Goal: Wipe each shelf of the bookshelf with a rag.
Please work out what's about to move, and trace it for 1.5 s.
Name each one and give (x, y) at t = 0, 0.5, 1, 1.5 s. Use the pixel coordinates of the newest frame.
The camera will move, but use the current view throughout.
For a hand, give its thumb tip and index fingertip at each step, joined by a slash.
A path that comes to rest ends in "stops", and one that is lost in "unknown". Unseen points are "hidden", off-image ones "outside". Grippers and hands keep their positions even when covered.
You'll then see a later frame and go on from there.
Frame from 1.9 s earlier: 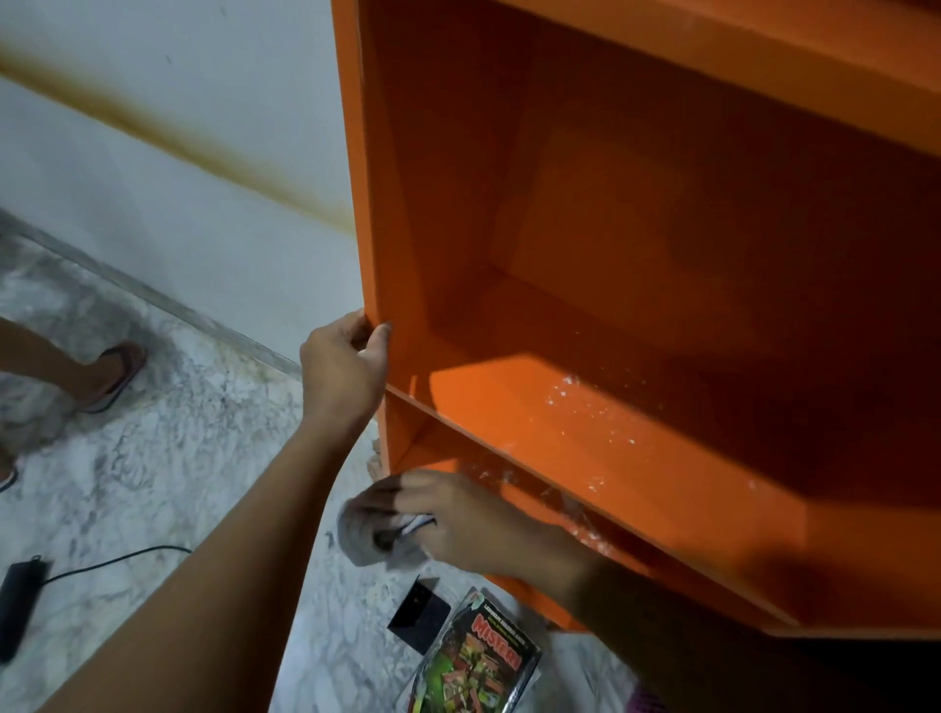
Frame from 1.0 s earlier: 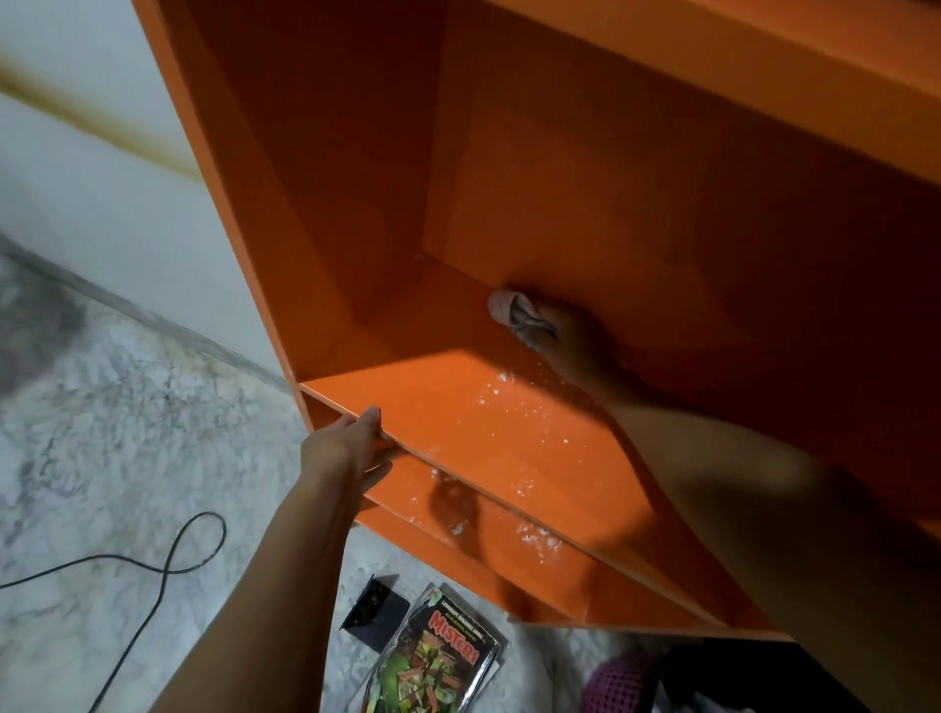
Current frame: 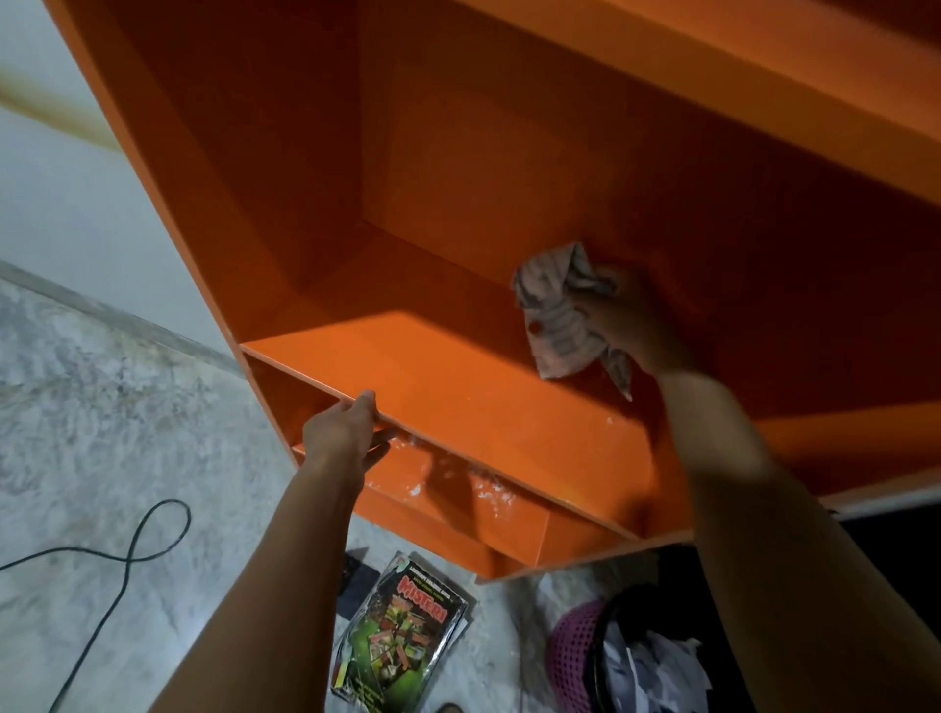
striped white rag: (562, 312) (517, 323) (497, 491) (605, 311)
left hand: (373, 395)/(362, 401) (375, 397)/(373, 402) (382, 397)/(374, 403) (400, 405)/(393, 412)
right hand: (567, 296)/(558, 285) (523, 337)/(516, 322) (537, 494)/(483, 452) (600, 317)/(591, 298)

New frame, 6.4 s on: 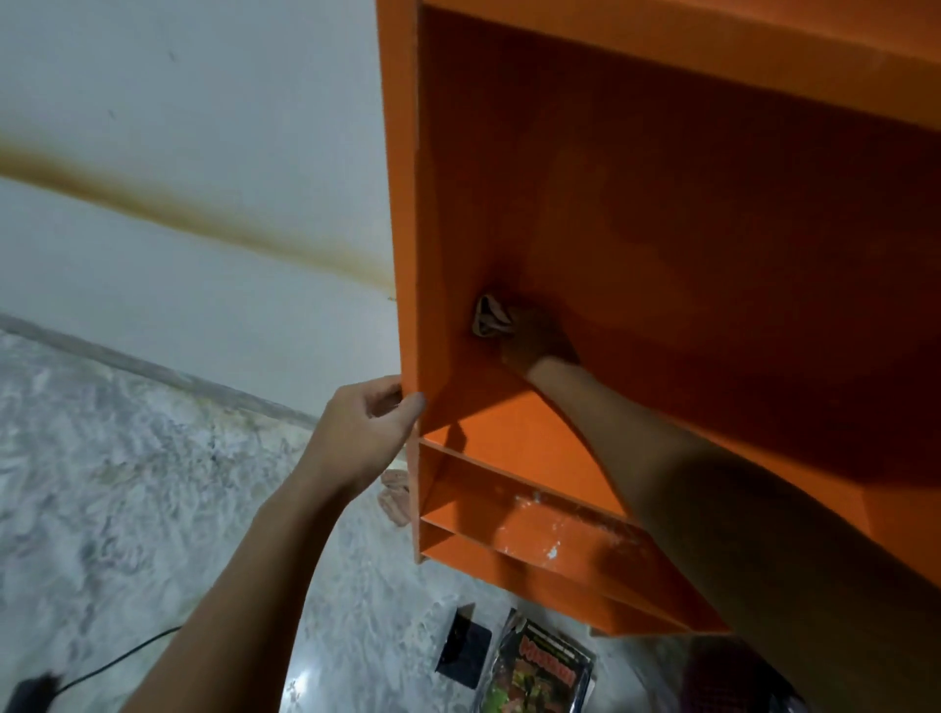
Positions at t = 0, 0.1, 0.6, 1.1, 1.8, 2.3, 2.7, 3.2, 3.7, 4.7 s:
striped white rag: (493, 316) (476, 357) (439, 476) (435, 522) (921, 631) (847, 626) (700, 636) (579, 509) (500, 413) (425, 545)
left hand: (419, 385)/(440, 395) (414, 369)/(423, 410) (365, 386)/(423, 389) (407, 394)/(428, 391) (626, 506)/(623, 511) (622, 501)/(606, 498) (605, 514)/(593, 530) (443, 488)/(410, 475) (424, 489)/(421, 469) (426, 490)/(420, 469)
right hand: (499, 340)/(499, 318) (493, 373)/(485, 351) (452, 501)/(434, 440) (468, 537)/(429, 501) (935, 643)/outside (853, 649)/(841, 603) (719, 671)/(712, 603) (589, 507)/(580, 484) (505, 416)/(502, 403) (446, 550)/(442, 552)

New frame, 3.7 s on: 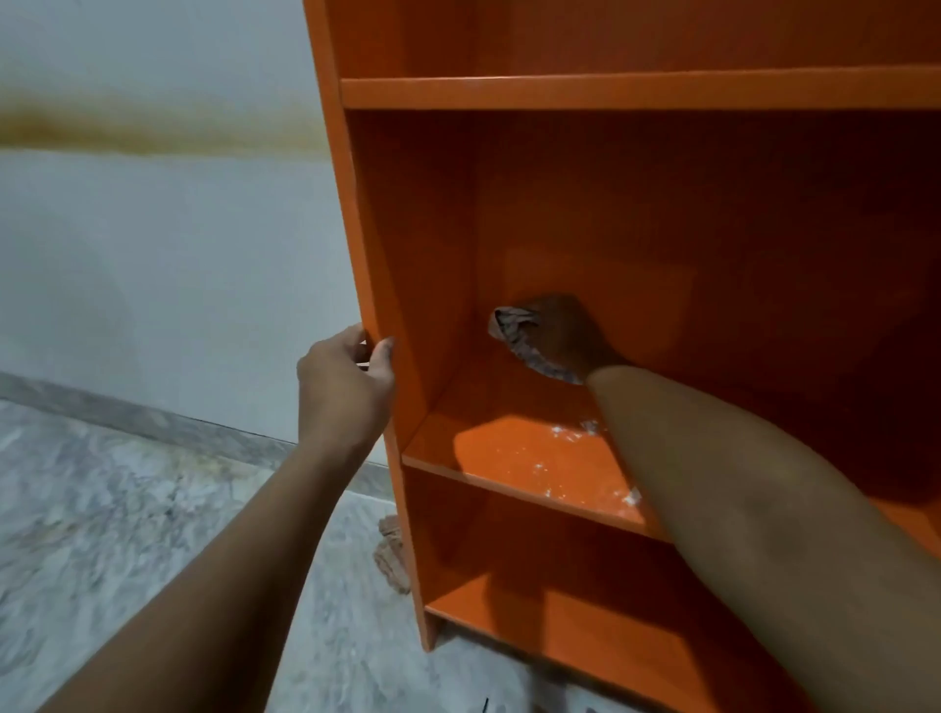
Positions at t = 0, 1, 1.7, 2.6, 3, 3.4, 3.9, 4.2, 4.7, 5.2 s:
striped white rag: (519, 334) (407, 489) (649, 349) (497, 484) (667, 500) (699, 348) (616, 424) (590, 638) (769, 354) (725, 408)
left hand: (390, 327)/(389, 317) (393, 331)/(388, 320) (433, 446)/(420, 475) (439, 447)/(448, 466) (465, 456)/(459, 472) (489, 463)/(484, 479) (487, 462)/(483, 478) (490, 462)/(487, 475) (515, 472)/(509, 475) (515, 472)/(514, 478)
right hand: (526, 330)/(520, 322) (443, 499)/(437, 502) (635, 323)/(634, 310) (534, 492)/(489, 476) (677, 469)/(638, 432) (707, 337)/(696, 326) (645, 446)/(614, 421) (648, 621)/(575, 585) (765, 337)/(755, 305) (742, 422)/(730, 413)

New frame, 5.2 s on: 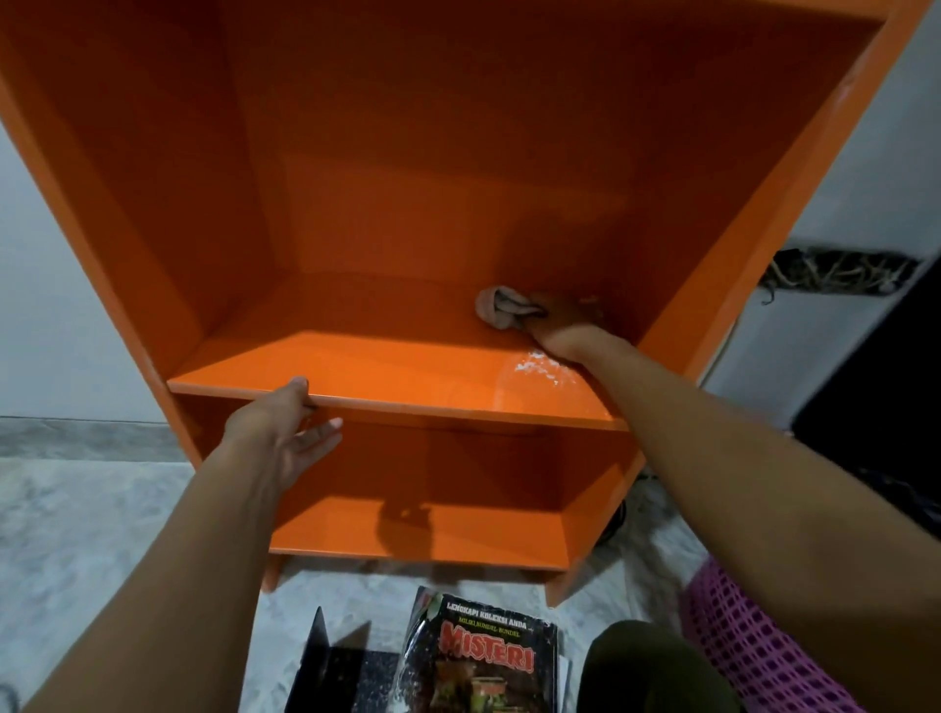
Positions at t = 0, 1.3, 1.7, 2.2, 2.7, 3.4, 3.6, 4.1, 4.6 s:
striped white rag: (507, 307) (561, 320) (604, 495) (574, 372) (359, 455) (439, 353) (548, 297) (305, 268) (206, 410)
left hand: (310, 384)/(312, 391) (309, 382)/(305, 397) (314, 386)/(314, 391) (307, 382)/(309, 386) (307, 379)/(320, 402) (212, 350)/(148, 373) (141, 321)/(121, 316) (146, 319)/(163, 339) (151, 324)/(156, 356)
right hand: (518, 317)/(513, 312) (583, 334)/(575, 333) (631, 491)/(593, 470) (608, 393)/(598, 351) (399, 457)/(355, 394) (473, 326)/(428, 299) (550, 307)/(549, 300) (323, 275)/(321, 274) (237, 406)/(179, 400)

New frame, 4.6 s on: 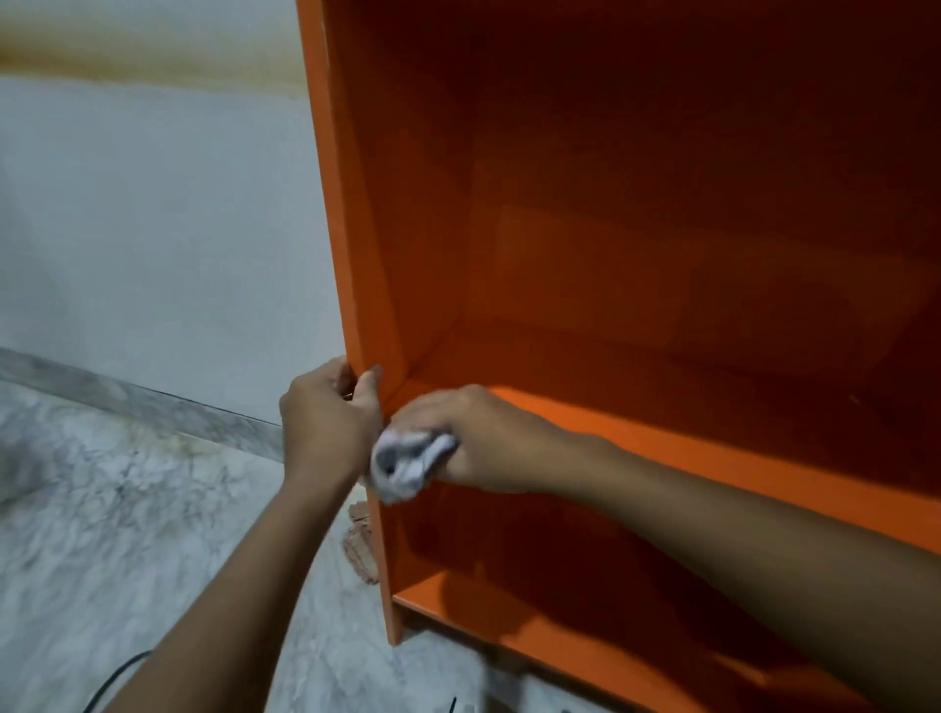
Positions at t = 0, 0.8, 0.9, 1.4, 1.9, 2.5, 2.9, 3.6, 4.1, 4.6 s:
striped white rag: (407, 460) (364, 554) (357, 554) (345, 477) (518, 513) (932, 619) (736, 459) (550, 488) (528, 345) (413, 459)
left hand: (372, 362)/(370, 394) (377, 355)/(377, 360) (377, 355)/(372, 357) (380, 359)/(368, 362) (372, 404)/(368, 395) (539, 473)/(541, 468) (492, 447)/(484, 452) (448, 431)/(454, 454) (349, 363)/(346, 349) (327, 332)/(358, 365)
right hand: (435, 461)/(386, 444) (404, 559)/(358, 522) (396, 563)/(358, 513) (362, 467)/(362, 446) (537, 534)/(524, 494) outside (809, 438)/(749, 418) (557, 474)/(525, 503) (542, 325)/(531, 331) (410, 435)/(371, 438)

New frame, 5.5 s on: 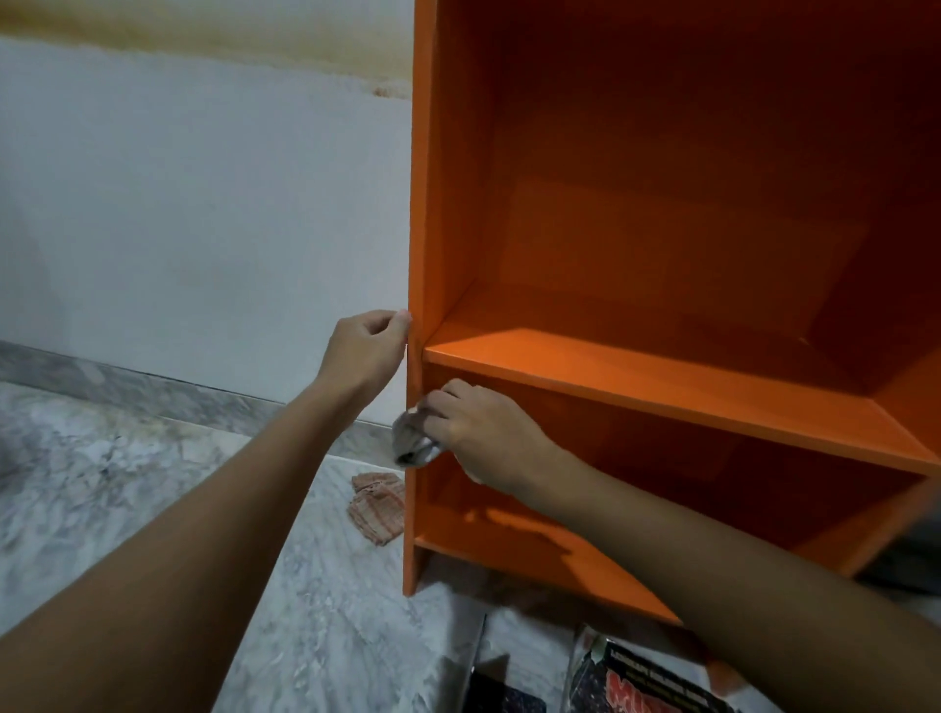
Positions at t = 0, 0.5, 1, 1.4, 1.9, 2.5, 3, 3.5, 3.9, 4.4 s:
striped white rag: (416, 438) (647, 322) (493, 352) (476, 482) (547, 487) (467, 440) (440, 603) (553, 452) (500, 494) (599, 504)
left hand: (405, 299)/(422, 316) (449, 333)/(413, 337) (419, 338)/(421, 348) (425, 384)/(420, 373) (421, 493)/(411, 485) (418, 508)/(419, 507) (421, 503)/(423, 506) (449, 543)/(444, 560) (452, 538)/(457, 553) (470, 554)/(479, 551)
right hand: (439, 440)/(416, 417) (666, 291)/(659, 299) (486, 353)/(467, 341) (489, 466)/(449, 433) (545, 466)/(544, 476) (474, 451)/(471, 443) (462, 578)/(418, 582) (551, 441)/(551, 440) (513, 502)/(488, 485) (604, 487)/(588, 480)

